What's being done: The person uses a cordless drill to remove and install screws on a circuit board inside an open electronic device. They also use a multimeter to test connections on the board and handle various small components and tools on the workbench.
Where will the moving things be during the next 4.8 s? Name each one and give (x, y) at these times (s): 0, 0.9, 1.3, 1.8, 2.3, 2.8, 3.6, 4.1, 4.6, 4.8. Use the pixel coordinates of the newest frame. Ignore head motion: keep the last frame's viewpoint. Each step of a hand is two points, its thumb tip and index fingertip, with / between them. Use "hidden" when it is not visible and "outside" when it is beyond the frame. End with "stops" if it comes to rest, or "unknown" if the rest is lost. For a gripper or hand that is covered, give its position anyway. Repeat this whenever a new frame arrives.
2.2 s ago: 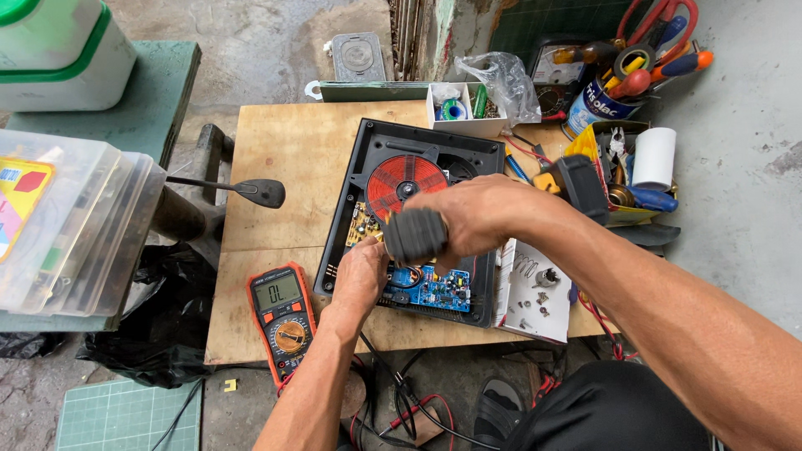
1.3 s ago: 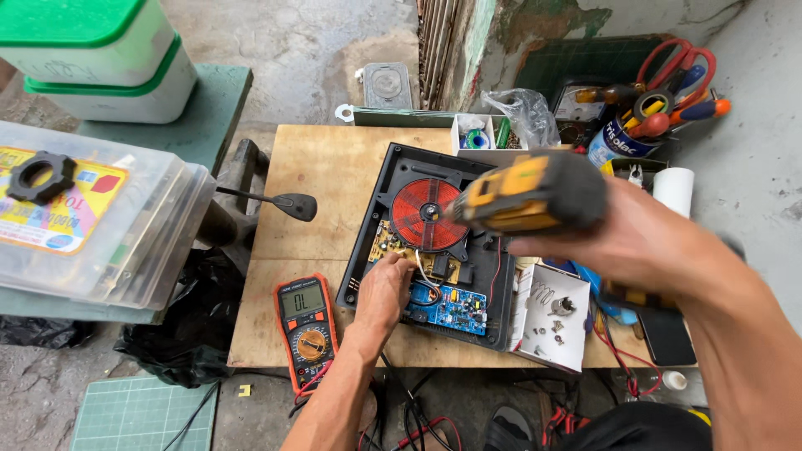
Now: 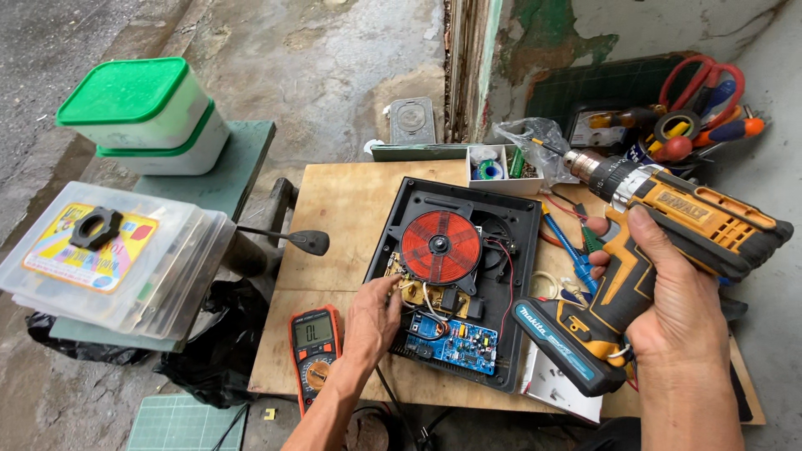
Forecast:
yellow and black cordless drill: (652, 244) (669, 238) (657, 235) (649, 232) (651, 234) (669, 237) (667, 236) (665, 238) (655, 237) (664, 236)
round copper induction coil: (440, 246) (444, 239) (444, 239) (440, 242) (440, 241) (439, 241) (447, 240) (410, 251) (385, 268) (382, 269)
left hand: (397, 291)/(401, 274) (437, 239)/(421, 215) (411, 209)/(408, 203) (404, 255)/(406, 259) (411, 252)/(401, 268) (404, 252)/(398, 261) (416, 233)/(411, 245) (381, 263)/(383, 252) (359, 294)/(362, 291) (358, 297)/(358, 288)
right hand: (631, 210)/(641, 198) (656, 204)/(662, 196) (644, 203)/(645, 195) (637, 204)/(645, 196) (641, 204)/(643, 198) (660, 203)/(658, 198) (657, 205)/(659, 196) (655, 206)/(660, 197) (642, 207)/(645, 199) (653, 205)/(655, 196)

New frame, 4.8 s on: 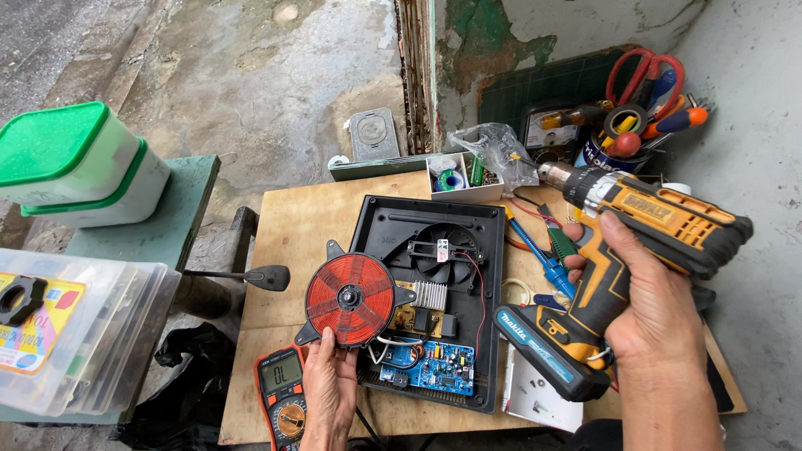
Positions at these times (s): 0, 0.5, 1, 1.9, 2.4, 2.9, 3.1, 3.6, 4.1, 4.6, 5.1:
yellow and black cordless drill: (619, 244) (664, 250) (630, 242) (615, 239) (591, 237) (586, 239) (587, 243) (592, 244) (591, 246) (585, 247) (599, 253)
round copper induction coil: (350, 297) (351, 296) (426, 284) (431, 294) (436, 297) (408, 274) (395, 278) (397, 271) (396, 271) (390, 284) (432, 313)
left hand: (326, 331)/(327, 321) (328, 330)/(331, 319) (392, 291)/(404, 281) (395, 297)/(410, 307) (388, 301)/(393, 294) (372, 291)/(371, 294) (364, 301)/(364, 302) (365, 291)/(365, 284) (363, 294)/(359, 297) (358, 294)/(363, 290) (401, 285)/(401, 299)
right hand: (604, 215)/(607, 202) (651, 216)/(648, 209) (615, 212)/(618, 209) (602, 212)/(595, 209) (572, 213)/(582, 201) (565, 215)/(579, 205) (566, 215)/(578, 208) (572, 217)/(577, 209) (571, 219)/(577, 210) (565, 219)/(572, 207) (581, 228)/(588, 221)

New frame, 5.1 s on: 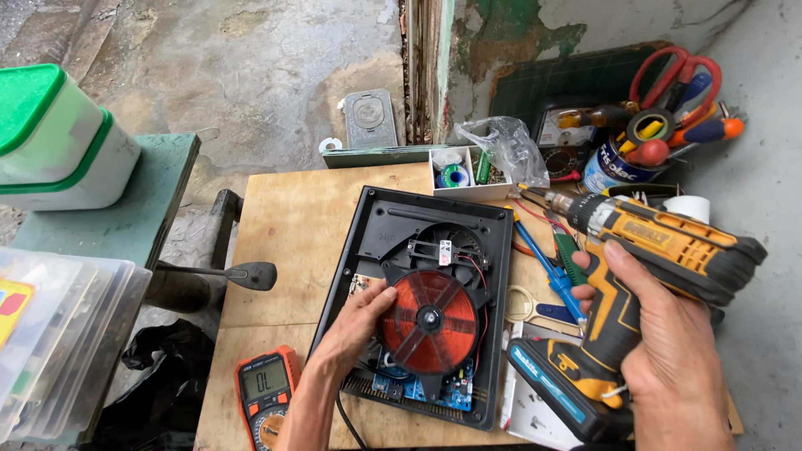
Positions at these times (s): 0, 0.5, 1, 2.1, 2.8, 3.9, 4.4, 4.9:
yellow and black cordless drill: (622, 273) (592, 266) (582, 263) (596, 265) (598, 268) (582, 265) stops
round copper induction coil: (429, 319) (429, 322) (428, 321) (421, 309) (423, 312) (416, 309) stops
left hand: (397, 288)/(396, 303) (394, 295)/(405, 307) (393, 296)/(404, 303) (384, 292)/(382, 290) (388, 290)/(386, 286) (367, 285)/(369, 272) unknown
right hand: (605, 246)/(610, 236) (576, 238)/(581, 226) (567, 235)/(572, 224) (580, 240)/(587, 225) (580, 243)/(583, 230) (563, 239)/(571, 226) (567, 237)/(574, 217) (562, 239)/(572, 219)

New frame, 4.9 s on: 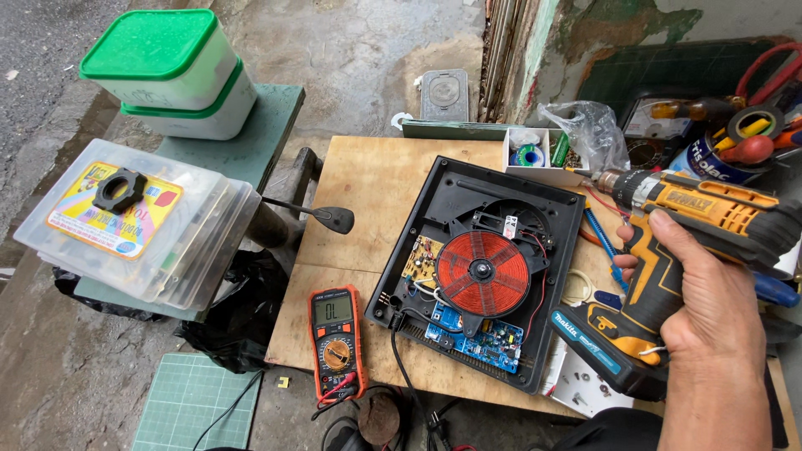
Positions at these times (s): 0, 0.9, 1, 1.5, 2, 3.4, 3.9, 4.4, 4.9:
yellow and black cordless drill: (665, 241) (669, 243) (668, 246) (666, 248) (667, 246) (662, 246) (660, 247) (657, 251) (648, 251)
round copper induction coil: (481, 271) (483, 269) (485, 271) (485, 274) (478, 275) (480, 271) (481, 277) (462, 246) (458, 263)
right hand: (647, 213)/(658, 198) (651, 215)/(658, 202) (651, 214)/(658, 203) (650, 216)/(660, 203) (648, 217)/(659, 205) (643, 216)/(651, 206) (640, 219)/(647, 208) (637, 221)/(647, 207) (626, 222)/(638, 206)

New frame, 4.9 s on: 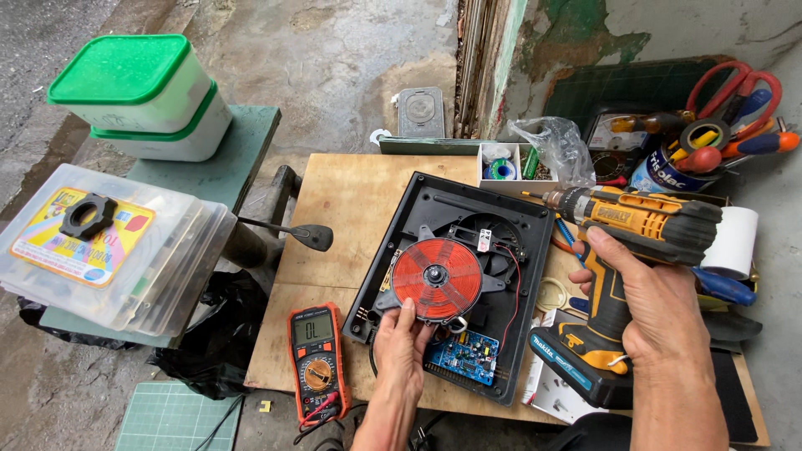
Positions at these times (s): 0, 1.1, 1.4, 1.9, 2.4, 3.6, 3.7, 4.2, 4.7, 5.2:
yellow and black cordless drill: (610, 258) (615, 258) (613, 258) (612, 259) (614, 260) (605, 258) (604, 258) (602, 257) (622, 261) (640, 268)
left hand: (408, 303)/(409, 306) (410, 311)/(411, 314) (412, 311)/(416, 313) (418, 310)/(422, 318) (374, 322)/(376, 313) (395, 321)/(392, 305) (399, 323)/(394, 307) (406, 329)/(398, 320) (474, 303)/(451, 252) (483, 316)/(461, 263)
right hand: (589, 232)/(600, 216) (594, 229)/(598, 217) (591, 230)/(595, 222) (591, 231)/(596, 220) (592, 231)/(597, 220) (585, 230)/(591, 220) (584, 231)/(591, 220) (582, 231)/(588, 222) (602, 234)/(611, 223) (619, 241)/(623, 233)

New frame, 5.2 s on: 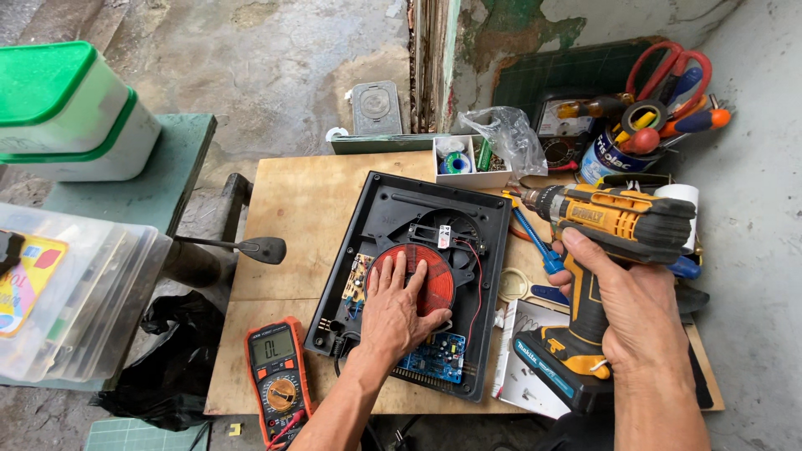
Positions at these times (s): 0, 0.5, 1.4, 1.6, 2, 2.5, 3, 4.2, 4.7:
yellow and black cordless drill: (589, 257) (568, 252) outside outside outside (794, 357) outside outside (801, 421)
small metal screw: hidden hidden hidden hidden hidden hidden hidden (512, 318) (462, 337)
left hand: (449, 313)/(423, 261) (448, 314)/(424, 263) (452, 310)/(425, 261) (471, 322)/(462, 285) (517, 373)/(513, 380) (516, 379)/(516, 387) (507, 352)/(523, 361) (507, 333)/(507, 319) (455, 346)/(469, 344)
right hand: (566, 232)/(571, 222) (550, 228)/(554, 215) (770, 323)/(774, 297) outside (797, 347)/(786, 318) (771, 322)/(760, 301) (786, 323)/(775, 302) outside (769, 381)/(759, 335)

